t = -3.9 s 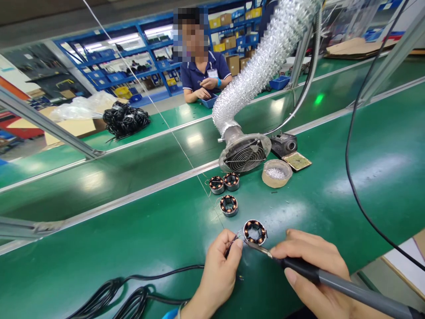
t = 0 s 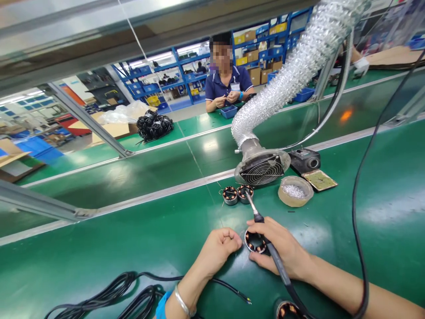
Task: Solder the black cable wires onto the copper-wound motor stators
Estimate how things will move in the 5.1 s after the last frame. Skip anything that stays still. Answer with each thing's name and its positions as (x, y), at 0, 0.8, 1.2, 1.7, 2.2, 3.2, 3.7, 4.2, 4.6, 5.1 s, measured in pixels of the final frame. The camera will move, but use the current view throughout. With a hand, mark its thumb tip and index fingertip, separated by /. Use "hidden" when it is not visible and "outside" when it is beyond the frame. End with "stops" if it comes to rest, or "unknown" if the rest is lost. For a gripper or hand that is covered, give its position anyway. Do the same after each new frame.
soldering iron: (272, 251) (275, 257) (276, 259) (282, 250) (287, 249) (267, 250) (262, 251) (270, 250) (277, 245) (311, 240)
copper-wound motor stator: (256, 240) (260, 252) (261, 253) (267, 245) (264, 243) (256, 242) (255, 243) (257, 243) (260, 241) (262, 237)
coiled black power cable: (110, 293) (110, 293) (110, 293) (88, 307) (126, 296) (124, 290) (129, 286) (134, 282) (139, 275) (145, 272)
thin silver solder wire: (186, 142) (207, 144) (197, 143) (203, 145) (210, 147) (208, 154) (206, 154) (183, 146) (197, 143) (212, 153)
left hand: (244, 238)/(238, 245) (237, 255)/(235, 268) (248, 278)/(244, 279) (229, 295)/(225, 284) (244, 262)/(236, 260) (236, 235)/(235, 247) (243, 246)/(242, 254) (243, 242)/(238, 252) (245, 233)/(241, 243) (243, 227)/(241, 236)
right hand: (254, 250)/(249, 232) (258, 266)/(252, 240) (257, 264)/(253, 240) (261, 254)/(257, 230) (262, 248)/(257, 235) (252, 248)/(244, 234) (247, 241)/(235, 238) (253, 239)/(240, 235) (260, 229)/(248, 224) (284, 231)/(277, 226)

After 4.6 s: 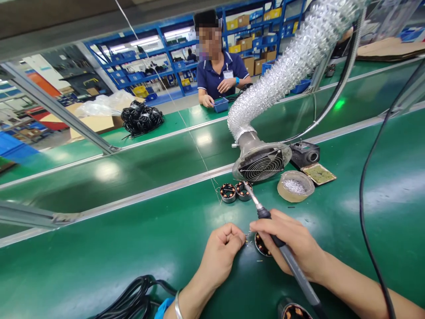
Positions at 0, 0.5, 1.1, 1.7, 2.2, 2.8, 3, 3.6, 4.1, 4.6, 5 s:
soldering iron: (284, 250) (321, 243) (316, 240) (309, 276) (316, 268) (305, 257) (278, 249) (275, 251) (276, 254) (276, 250) (275, 253)
coiled black power cable: (127, 296) (136, 289) (143, 281) (145, 279) (145, 279) (143, 281) (139, 283) (138, 288) (137, 291) (140, 288) (145, 286)
thin silver solder wire: (191, 137) (207, 148) (207, 153) (208, 155) (208, 154) (206, 153) (198, 150) (183, 145) (180, 142) (176, 142) (176, 141)
right hand: (264, 231)/(251, 228) (290, 233)/(283, 228) (287, 232)/(280, 231) (286, 261)/(271, 249) (291, 255)/(277, 244) (279, 238)/(265, 224) (256, 234)/(244, 231) (256, 239)/(243, 234) (257, 240)/(244, 237) (260, 238)/(249, 227) (261, 238)/(248, 222)

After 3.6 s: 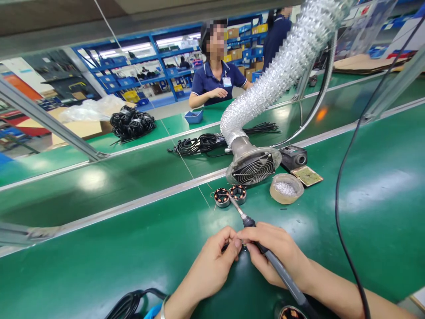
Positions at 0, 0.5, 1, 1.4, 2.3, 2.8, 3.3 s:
soldering iron: (270, 253) (270, 257) (270, 253) (269, 256) (324, 262) (326, 286) (332, 284)
thin silver solder wire: (177, 151) (173, 148) (169, 148) (169, 147) (174, 153) (175, 155) (176, 156)
right hand: (251, 243)/(237, 239) (252, 244)/(239, 242) (255, 242)/(244, 231) (256, 241)/(243, 226) (293, 256)/(282, 248) (297, 275)/(280, 268) (302, 274)/(285, 264)

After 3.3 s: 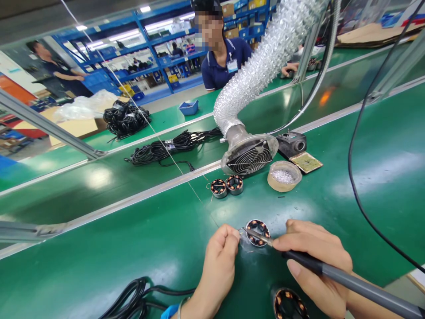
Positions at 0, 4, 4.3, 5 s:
soldering iron: (323, 269) hidden (266, 242) (275, 257)
coiled black power cable: (127, 296) (115, 318) (115, 318) outside
tied bundle of black cables: (169, 147) outside (25, 276) (40, 259)
thin silver solder wire: (166, 149) (185, 123) (185, 123) (173, 125)
left hand: (239, 229)/(236, 245) outside (125, 241)/(133, 228) (241, 231)/(251, 242)

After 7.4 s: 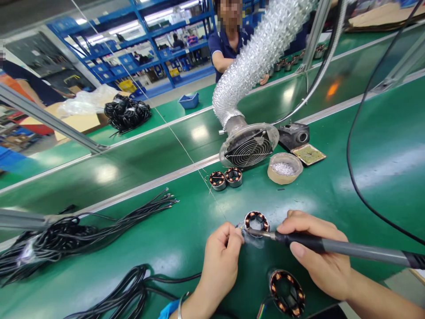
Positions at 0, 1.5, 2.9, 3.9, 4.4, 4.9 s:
soldering iron: (323, 245) (283, 233) (259, 229) (270, 223) (270, 237) (284, 236)
copper-wound motor stator: (256, 224) (255, 224) (251, 223) (261, 233) (260, 233) (262, 224)
coiled black power cable: (126, 303) (126, 303) (126, 303) (126, 303) (126, 303) outside
coiled black power cable: (120, 288) (121, 286) (107, 302) (117, 293) (118, 293) (114, 305)
thin silver solder wire: (173, 133) (172, 132) (184, 139) (180, 141) (173, 144) hidden
left hand: (241, 227)/(238, 246) (237, 225)/(237, 240) (239, 225)/(248, 233) (240, 230)/(247, 244) (242, 243)/(251, 230) outside/(119, 296)
right hand: (293, 240)/(282, 236) (264, 221)/(254, 217) (247, 226)/(232, 220) (249, 226)/(235, 215) (250, 223)/(238, 222) (279, 264)/(260, 230)

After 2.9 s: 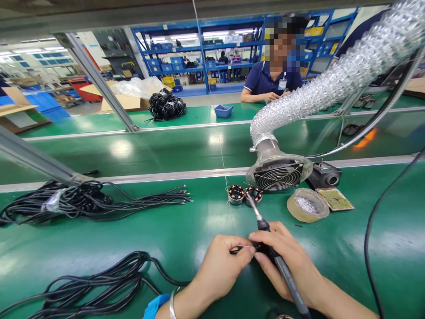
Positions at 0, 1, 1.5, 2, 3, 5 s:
soldering iron: (279, 261) (290, 258) (290, 274) (299, 278) (240, 220) (368, 201)
copper-wound motor stator: (284, 316) (284, 316) (284, 316) outside (234, 230) (210, 147)
copper-wound motor stator: (264, 250) (271, 264) (271, 264) (270, 255) (232, 205) (214, 142)
coiled black power cable: (106, 300) (106, 300) (106, 300) (94, 307) (2, 177) (149, 146)
coiled black power cable: (106, 276) (113, 273) (114, 272) (109, 278) (31, 167) (152, 141)
thin silver solder wire: (220, 146) (221, 147) (216, 148) hidden hidden (199, 165)
left hand: (254, 248)/(259, 259) (253, 253)/(255, 270) (254, 268)/(264, 257) outside/(119, 276) outside (165, 238)/(177, 221)
right hand: (263, 252)/(252, 240) (264, 253)/(255, 236) (268, 251)/(258, 245) (285, 307)/(274, 261) (238, 222)/(213, 210) (358, 192)/(355, 189)

